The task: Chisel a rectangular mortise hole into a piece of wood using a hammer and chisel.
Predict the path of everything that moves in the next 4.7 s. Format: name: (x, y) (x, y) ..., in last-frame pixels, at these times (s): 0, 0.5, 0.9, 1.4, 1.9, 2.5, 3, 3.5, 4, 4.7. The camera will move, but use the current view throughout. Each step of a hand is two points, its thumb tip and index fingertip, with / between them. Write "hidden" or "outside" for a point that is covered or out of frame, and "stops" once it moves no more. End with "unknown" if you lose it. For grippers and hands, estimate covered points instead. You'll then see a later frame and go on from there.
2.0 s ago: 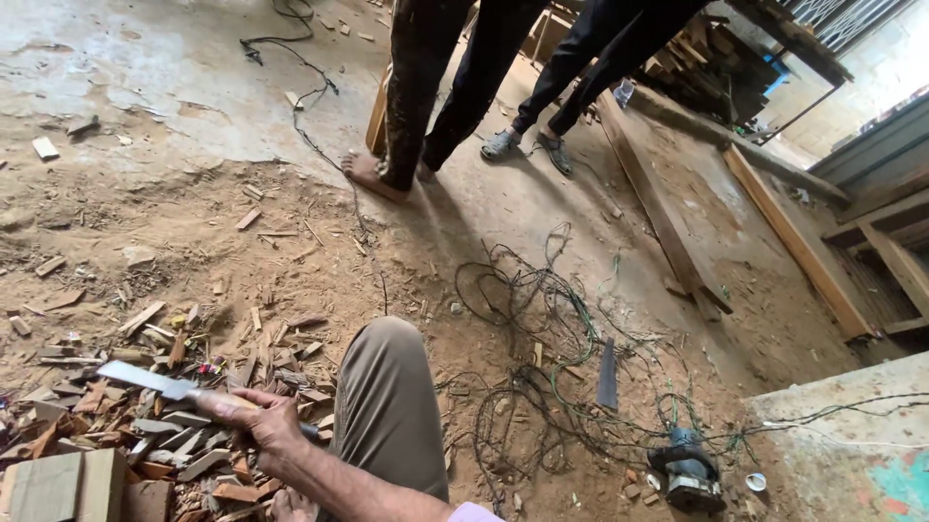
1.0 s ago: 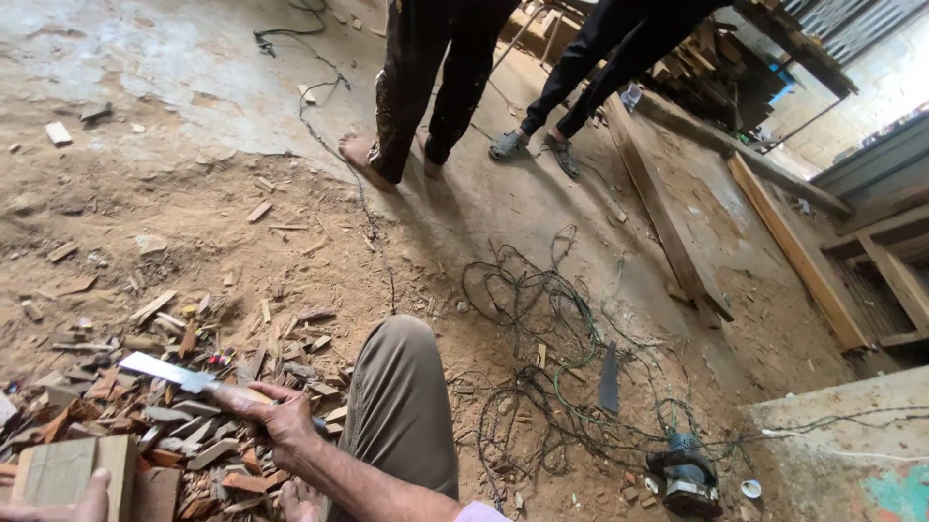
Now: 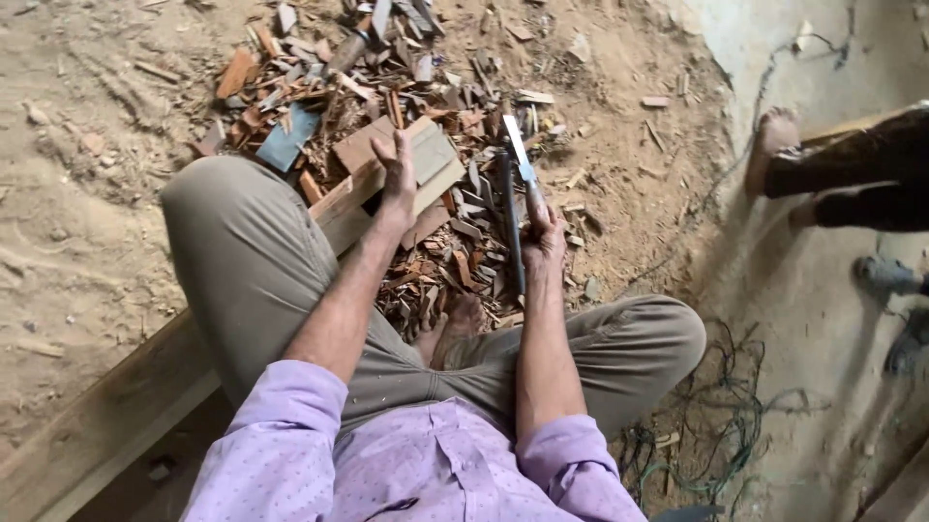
wooden-handled chisel: (530, 180) (531, 180) (535, 178) (460, 165) (332, 144) (332, 151) (441, 120) (457, 158) (459, 152) (435, 112)
metal striking rod: (511, 220) (511, 220) (511, 220) (511, 220) (511, 220) (514, 194) (489, 210) (478, 184) (467, 197) (523, 192)
left hand: (394, 132)/(368, 139) (396, 117)/(372, 127) (358, 31)/(352, 13) (468, 160)/(490, 130) (395, 151)/(371, 98) (375, 150)/(359, 132) (477, 116)/(460, 78) (513, 146)/(503, 109) (517, 141)/(489, 101) (471, 132)/(479, 104)
right hand: (533, 212)/(547, 198) (536, 222)/(548, 219) (544, 221)/(546, 217) (518, 175)/(511, 179) (509, 204)/(512, 210) (501, 218)/(506, 221) (515, 215)/(498, 212) (517, 206)/(511, 213) (509, 224)/(505, 231) (522, 282)/(569, 225)

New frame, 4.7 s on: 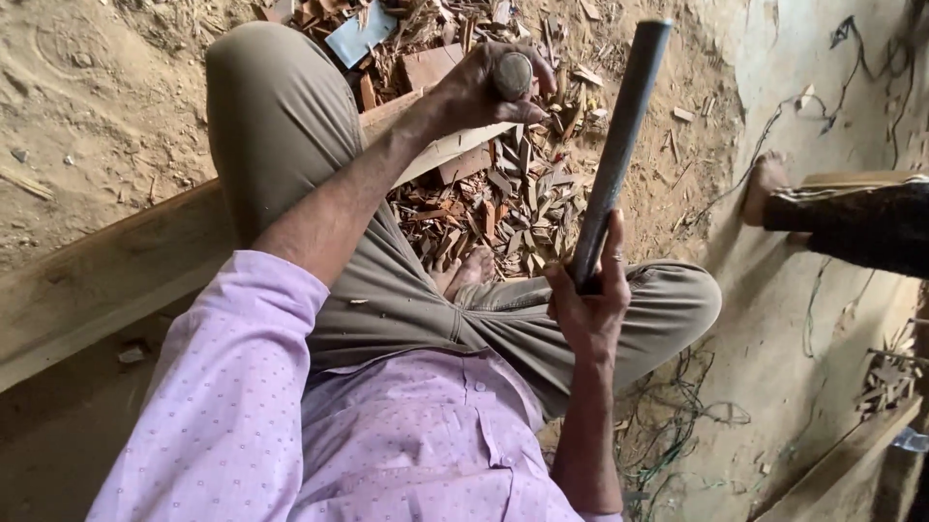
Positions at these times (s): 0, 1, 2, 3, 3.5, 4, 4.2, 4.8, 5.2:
wooden-handled chisel: (509, 77) (497, 99) (491, 103) (490, 106) (490, 107) (481, 103) (475, 110) (513, 47) (530, 63)
metal striking rod: (617, 157) (562, 105) (542, 82) (582, 81) (531, 74) (585, 89) (494, 91) (623, 127) (685, 98)
left hand: (541, 106)/(553, 83) (524, 119)/(522, 105) (521, 129)/(525, 112) (523, 133)/(519, 116) (523, 135)/(522, 112) (514, 125)/(509, 111) (515, 132)/(510, 114) (553, 76)/(542, 62) (570, 80)/(564, 57)
right hand: (556, 263)/(618, 217) (554, 208)/(582, 163) (549, 194)/(569, 148) (559, 194)/(587, 154) (537, 190)/(552, 149) (556, 218)/(599, 178) (538, 205)/(547, 168) (558, 238)/(621, 193) (586, 225)/(672, 183)

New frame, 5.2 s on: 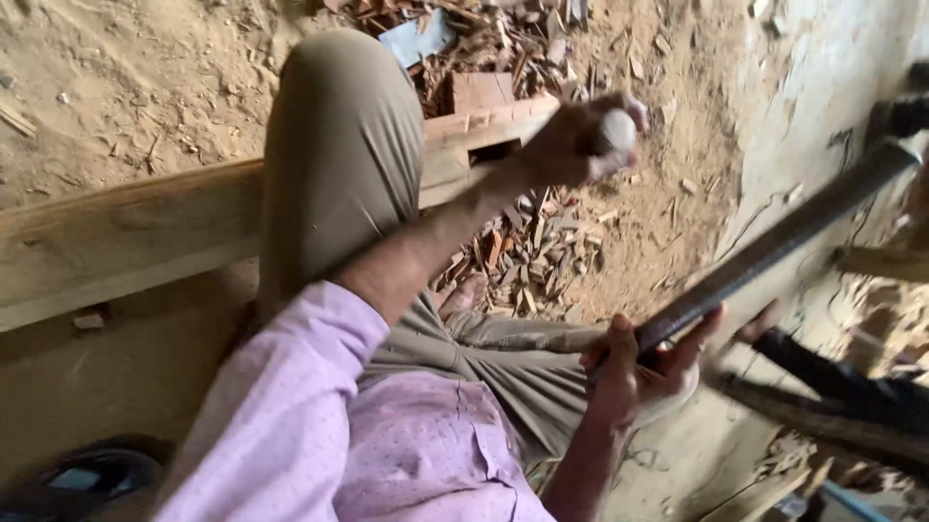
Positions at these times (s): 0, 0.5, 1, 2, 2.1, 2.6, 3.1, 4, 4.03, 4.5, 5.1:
wooden-handled chisel: (601, 135) (577, 190) (576, 182) (574, 173) (579, 173) (582, 171) (574, 180) (573, 175) (570, 177) (566, 177) (574, 160)
metal striking rod: (769, 254) (769, 235) (781, 244) (665, 152) (774, 230) (723, 161) (659, 180) (901, 361) (893, 394) (650, 183) (781, 260)
left hand: (636, 166)/(636, 141) (629, 217)/(644, 189) (630, 209)/(639, 179) (636, 199)/(640, 186) (634, 201)/(644, 183) (639, 194)/(648, 179) (632, 197)/(647, 185) (620, 201)/(633, 177) (618, 202)/(629, 180) (624, 193)/(618, 198) (636, 188)/(638, 139)
right hand: (622, 318)/(715, 304) (651, 285)/(772, 267) (660, 289)/(782, 270) (607, 265)/(654, 235) (639, 283)/(680, 269) (630, 278)/(667, 261) (598, 273)/(644, 242) (723, 326)/(753, 328) (751, 341)/(786, 343) (591, 283)/(645, 241) (663, 331)/(756, 289)

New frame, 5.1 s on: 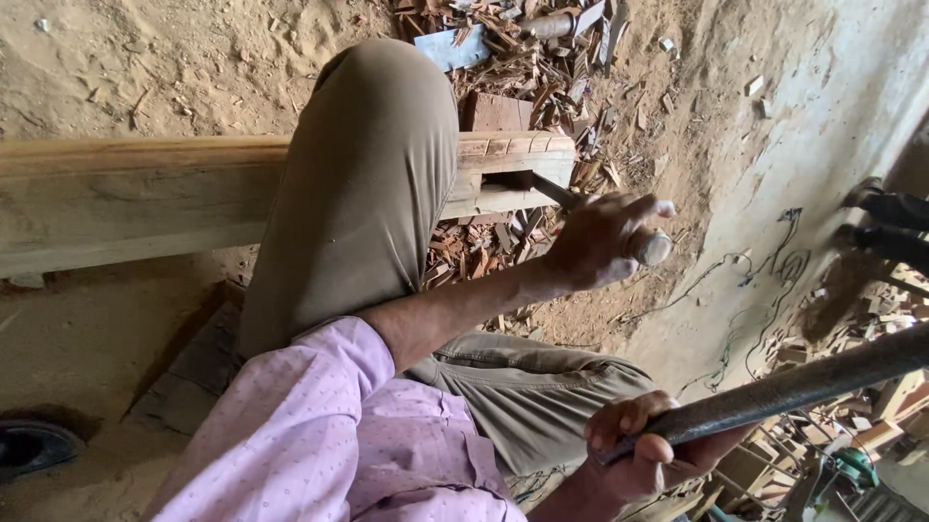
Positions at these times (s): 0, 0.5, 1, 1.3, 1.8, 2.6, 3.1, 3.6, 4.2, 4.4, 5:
wooden-handled chisel: (598, 216) (590, 229) (584, 229) (580, 223) (581, 220) (580, 214) (589, 216) (590, 221) (620, 227) (614, 223) (608, 221)
metal striking rod: (784, 391) (792, 422) (789, 500) (649, 241) (701, 341) (711, 261) (677, 241) (670, 240) (692, 268) (808, 409) (763, 331)
left hand: (648, 261)/(668, 219) (627, 271)/(649, 242) (622, 265)/(637, 253) (623, 262)/(630, 258) (614, 259)/(631, 251) (625, 251)/(631, 241) (635, 237)/(639, 232) (637, 244)/(637, 240) (615, 258)/(626, 247) (612, 255)/(624, 247) (615, 247)/(620, 237)
right hand: (661, 427)/(747, 403) (652, 405)/(790, 453) (687, 433)/(705, 449) (583, 327)/(642, 313) (616, 368)/(621, 370) (601, 330)/(671, 331) (597, 315)/(642, 310) (585, 304)/(651, 283) (603, 335)/(674, 326) (658, 389)/(684, 404) (645, 361)/(703, 363)

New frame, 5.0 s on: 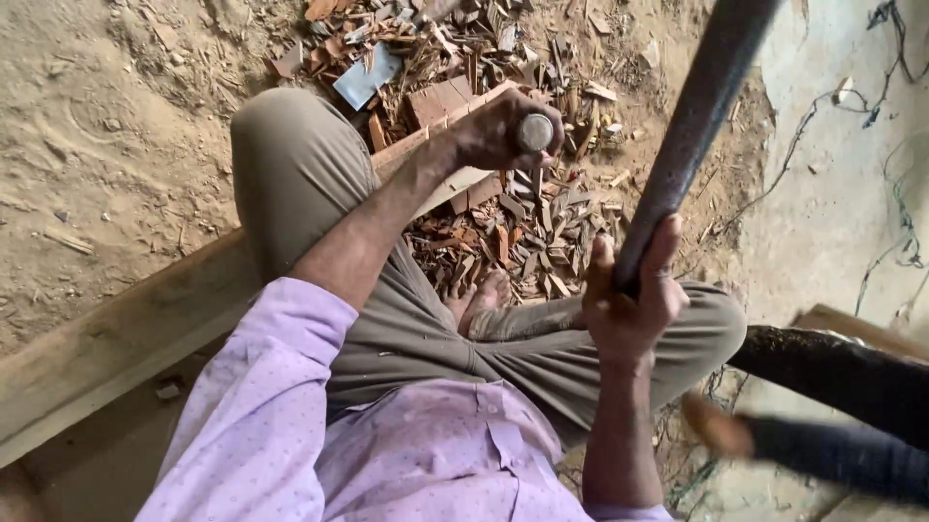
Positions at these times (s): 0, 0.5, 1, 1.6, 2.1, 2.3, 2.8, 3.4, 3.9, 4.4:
wooden-handled chisel: (530, 133) (524, 132) (512, 129) (510, 150) (518, 125) (479, 59) (473, 58) (500, 117) (522, 138) (524, 145)
metal striking rod: (688, 130) (649, 112) (612, 113) (542, 148) (564, 146) (597, 132) (597, 112) (619, 32) (629, 37) (659, 65)
left hand: (553, 152)/(552, 140) (551, 160)/(551, 147) (543, 155)/(538, 142) (532, 168)/(534, 162) (537, 146)/(541, 142) (528, 89)/(524, 72) (523, 77)/(514, 51) (536, 136)/(533, 120) (546, 173)/(551, 153) (546, 187)/(551, 167)
right hand: (600, 235)/(644, 202) (582, 237)/(616, 205) (566, 247)/(612, 203) (542, 247)/(567, 200) (537, 242)/(568, 193) (546, 233)/(598, 185) (551, 213)/(599, 163) (589, 169)/(631, 113) (574, 198)/(601, 146) (579, 217)/(636, 168)

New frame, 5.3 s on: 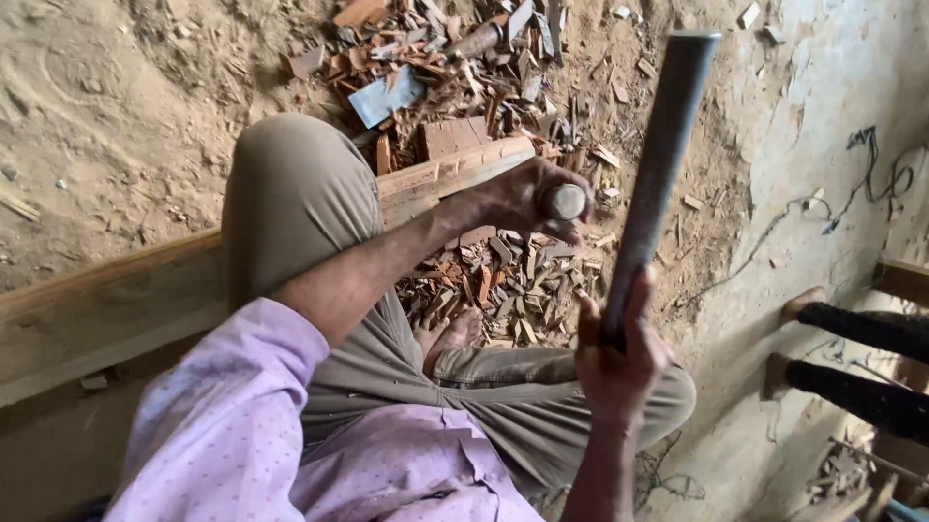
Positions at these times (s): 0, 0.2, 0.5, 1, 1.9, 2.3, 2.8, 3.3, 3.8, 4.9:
wooden-handled chisel: (557, 200) (528, 199) (544, 204) (575, 189) (512, 172) (473, 201) (468, 217) (480, 217) (488, 198) (518, 189)
metal striking rod: (653, 188) (551, 187) (570, 220) (537, 280) (601, 223) (568, 128) (559, 120) (811, 258) (572, 161) (598, 157)
left hand: (575, 242)/(583, 221) (575, 217)/(579, 213) (583, 220)/(588, 219) (568, 213)/(591, 174) (549, 196)/(533, 188) (512, 215)/(493, 213) (506, 228)/(493, 217) (515, 233)/(499, 228) (538, 214)/(516, 214) (557, 213)/(552, 187)
right hand: (583, 299)/(633, 266) (560, 298)/(579, 252) (553, 309)/(587, 270) (513, 302)/(542, 274) (557, 290)/(602, 253) (596, 276)/(656, 219) (602, 273)/(653, 245) (664, 302)/(765, 276) (578, 289)/(620, 256) (599, 274)/(640, 226)

